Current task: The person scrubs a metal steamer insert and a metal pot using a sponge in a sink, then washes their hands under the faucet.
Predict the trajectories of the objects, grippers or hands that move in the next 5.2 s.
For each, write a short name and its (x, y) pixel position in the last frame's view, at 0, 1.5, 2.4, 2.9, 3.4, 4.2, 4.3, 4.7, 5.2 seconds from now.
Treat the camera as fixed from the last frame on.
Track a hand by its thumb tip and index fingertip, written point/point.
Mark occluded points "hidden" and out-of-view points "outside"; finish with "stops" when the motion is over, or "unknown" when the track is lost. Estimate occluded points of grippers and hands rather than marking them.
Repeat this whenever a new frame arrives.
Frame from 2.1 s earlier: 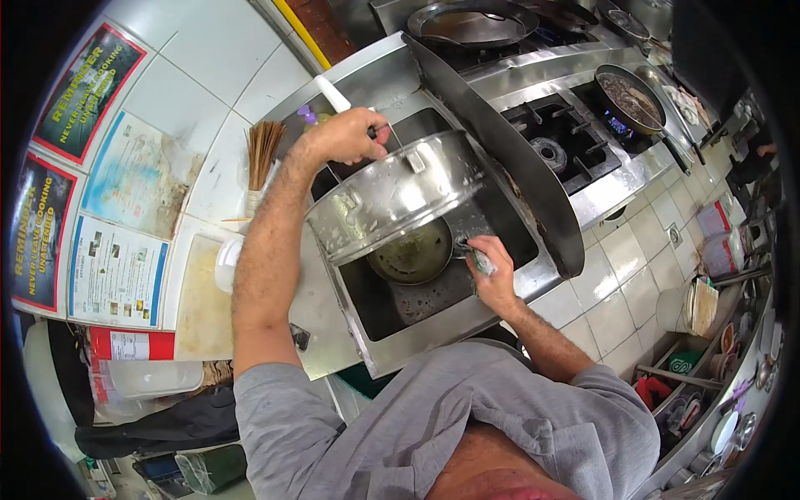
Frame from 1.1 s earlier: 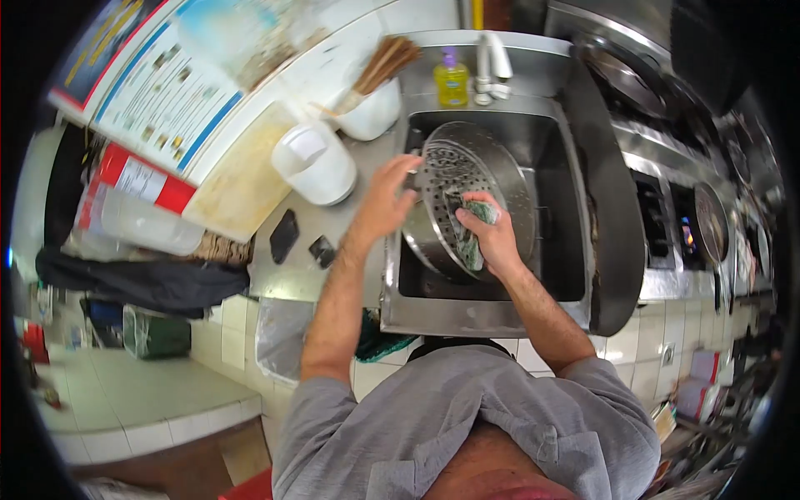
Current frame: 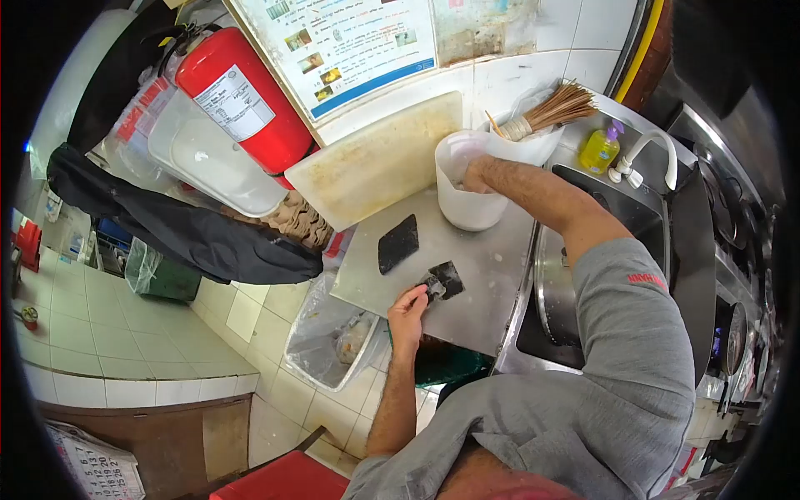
perforated metal steamer insert: (559, 285) (601, 278) (605, 275) (603, 275) (613, 280) (620, 291) (622, 288) (616, 280) (631, 295)
green scrubbing sponge cloth: hidden (594, 305) (581, 278) (594, 226) (593, 252) (647, 228) (640, 223) (577, 322) (653, 246)
left hand: (422, 295)/(425, 287) (602, 222)/(594, 222) (606, 196)/(601, 216) (602, 207)/(590, 223) (616, 206)/(607, 230) (636, 272)/(615, 277) (635, 263)/(615, 271) (622, 209)/(615, 234) (645, 312)/(629, 309)
right hand: (474, 198)/(467, 188) (586, 292)/(578, 292) (585, 269)/(585, 260) (584, 229)/(590, 225) (582, 256)/(587, 249) (638, 215)/(640, 218) (631, 214)/(633, 217) (570, 317)/(579, 306) (647, 238)/(649, 243)

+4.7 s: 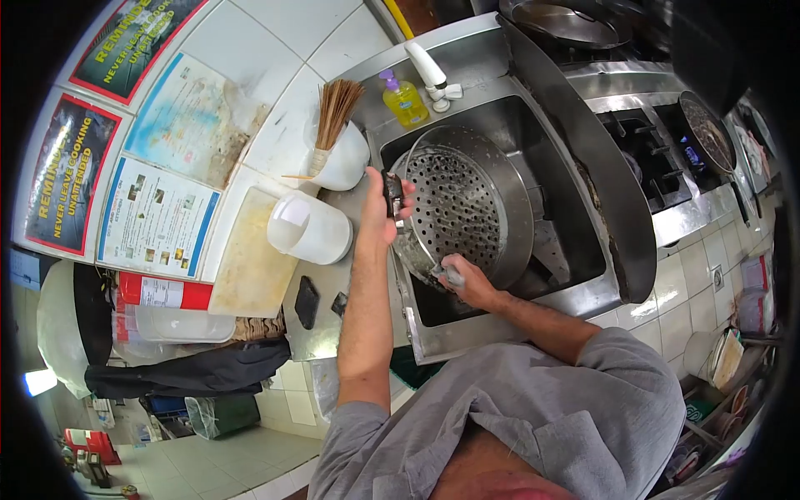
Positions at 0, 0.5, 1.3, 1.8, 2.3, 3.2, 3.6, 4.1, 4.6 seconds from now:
perforated metal steamer insert: (460, 210) (477, 214) (476, 216) (463, 205) (455, 183) (450, 180) (452, 178) (452, 178) (451, 184)
green scrubbing sponge cloth: (450, 275) (476, 146) (454, 169) (507, 130) (443, 208) (456, 142) (454, 130) (445, 119) (466, 109)
left hand: (375, 167)/(402, 184) (463, 233)/(451, 242) (450, 258)/(437, 256) (458, 292)/(446, 283) (447, 252)/(435, 251) (435, 236)/(430, 239) (435, 236)/(429, 236) (434, 231)/(427, 232) (442, 249)/(434, 251)
right hand: (437, 276)/(442, 260) (461, 146)/(470, 147) (452, 161)/(458, 158) (507, 117)/(510, 116) (437, 199)/(441, 195) (437, 143)/(452, 135) (436, 133)/(451, 129) (433, 136)/(437, 126) (452, 112)/(456, 106)

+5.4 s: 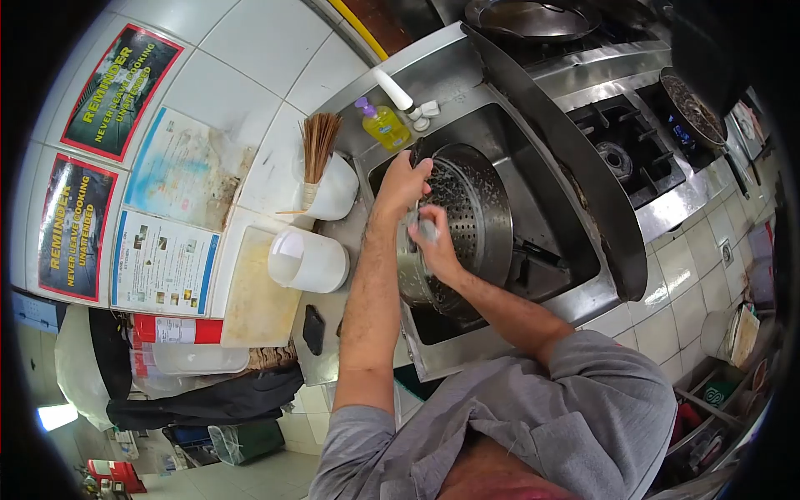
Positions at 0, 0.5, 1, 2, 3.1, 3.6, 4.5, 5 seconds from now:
perforated metal steamer insert: (452, 229) (448, 231) (419, 229) (432, 225) (439, 222) (440, 229) (446, 230) (426, 213)
green scrubbing sponge cloth: (424, 230) (441, 162) (376, 199) (377, 198) (386, 223) (401, 150) (429, 142) (426, 212)
left hand: (428, 160)/(426, 162) (428, 163)/(427, 171) (367, 217)/(369, 227) (360, 210)/(370, 230) (363, 207)/(360, 225) (408, 246)/(392, 252) (431, 275)/(404, 276) (442, 281)/(425, 287)
right hand: (411, 225)/(421, 211) (423, 155)/(427, 157) (364, 200)/(366, 200) (365, 203)/(375, 196) (377, 228)/(382, 217) (388, 163)/(395, 155) (423, 138)/(431, 134) (414, 214)/(417, 209)

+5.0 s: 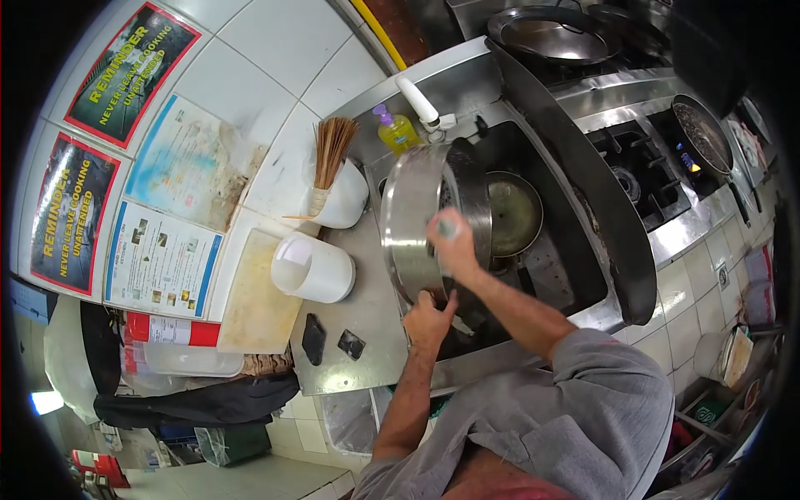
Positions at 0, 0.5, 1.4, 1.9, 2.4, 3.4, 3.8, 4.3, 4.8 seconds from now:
perforated metal steamer insert: (435, 227) (421, 251) (439, 252) (442, 224) (446, 226) (456, 236) stops
green scrubbing sponge cloth: (445, 229) (409, 174) (416, 282) (443, 296) (439, 161) (315, 272) (329, 267) (348, 262) (367, 256)
small dark scouring pad: hidden hidden hidden hidden hidden (364, 323) (354, 376) (342, 356) (344, 298)
left hand: (454, 299)/(437, 304) (465, 308)/(458, 320) (386, 174)/(387, 187) (402, 198)/(422, 216) (411, 204)/(423, 222) (362, 329)/(355, 328) (352, 379)/(353, 378) (337, 361)/(337, 355) (346, 304)/(344, 301)
right hand: (433, 231)/(437, 226) (398, 188)/(400, 183) (416, 291)/(414, 278) (433, 296)/(432, 286) (427, 157)/(438, 153) (304, 286)/(297, 263) (313, 275)/(308, 265) (324, 280)/(320, 276) (366, 255)/(361, 228)

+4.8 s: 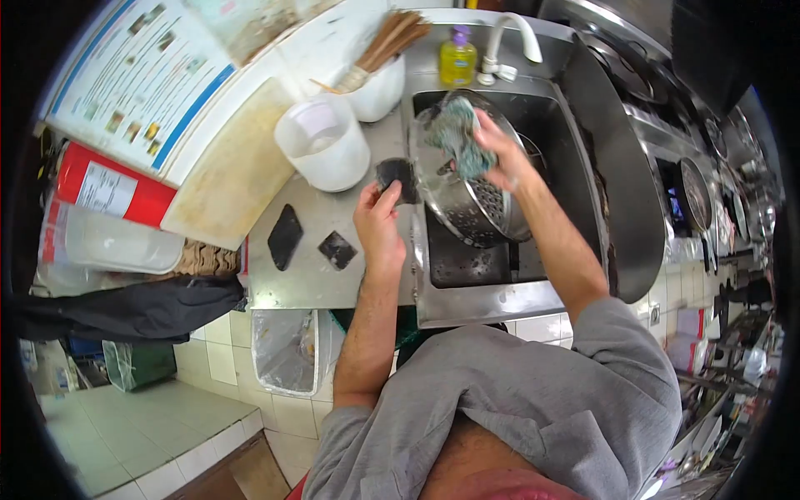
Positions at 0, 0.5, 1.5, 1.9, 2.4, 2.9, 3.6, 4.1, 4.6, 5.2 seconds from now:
green scrubbing sponge cloth: (459, 137) (540, 218) (525, 152) (434, 226) (448, 169) (441, 226) (457, 173) (440, 172) (508, 196) (520, 103)
small dark scouring pad: (396, 179) (536, 211) hidden hidden hidden hidden hidden hidden hidden hidden
left hand: (398, 185)/(391, 183) (458, 123)/(441, 121) (499, 122)/(493, 109) (496, 119)/(490, 103) (491, 117)/(485, 102) (494, 117)/(487, 102) (484, 119)/(476, 102) (475, 125)/(467, 107) stops
right hand: (475, 132)/(454, 109) (542, 211)/(537, 198) (515, 173)/(514, 165) (456, 228)/(449, 220) (446, 165)/(437, 159) (458, 233)/(452, 227) (463, 163)/(448, 161) (448, 163)/(443, 159) (501, 205)/(497, 200) (515, 98)/(503, 92)

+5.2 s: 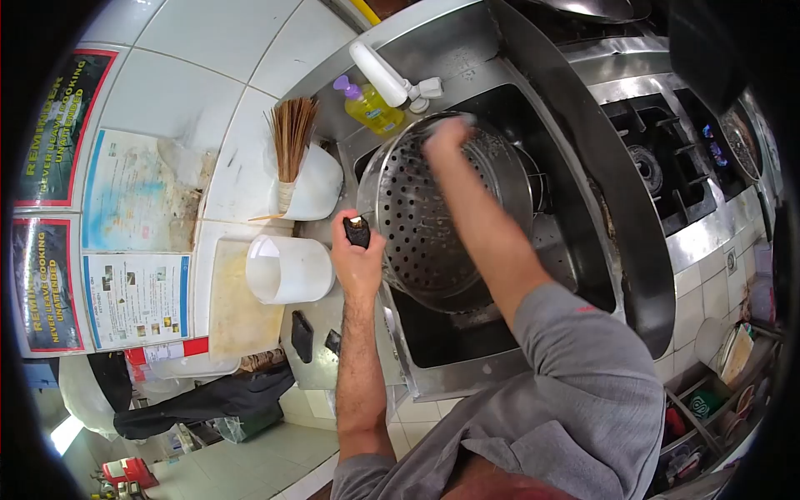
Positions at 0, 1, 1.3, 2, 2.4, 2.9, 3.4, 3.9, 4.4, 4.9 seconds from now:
green scrubbing sponge cloth: (458, 122) (468, 175) (385, 221) (422, 162) (384, 233) (394, 178) (412, 272) (395, 259) (500, 237) (464, 199)
left hand: (372, 232)/(354, 216) (373, 233)/(354, 217) (373, 234)/(353, 217) (372, 238)/(350, 223) (367, 241)/(346, 228) (365, 239)/(341, 226) (368, 241)/(343, 227) (361, 233)/(337, 219) stops
right hand: (446, 123)/(434, 120) (467, 173)/(468, 168) (383, 226)/(374, 214) (421, 176)/(420, 171) (390, 241)/(383, 234) (407, 187)/(404, 186) (427, 255)/(419, 253) (389, 255)/(390, 256) (492, 239)/(485, 228) (463, 202)/(460, 196)

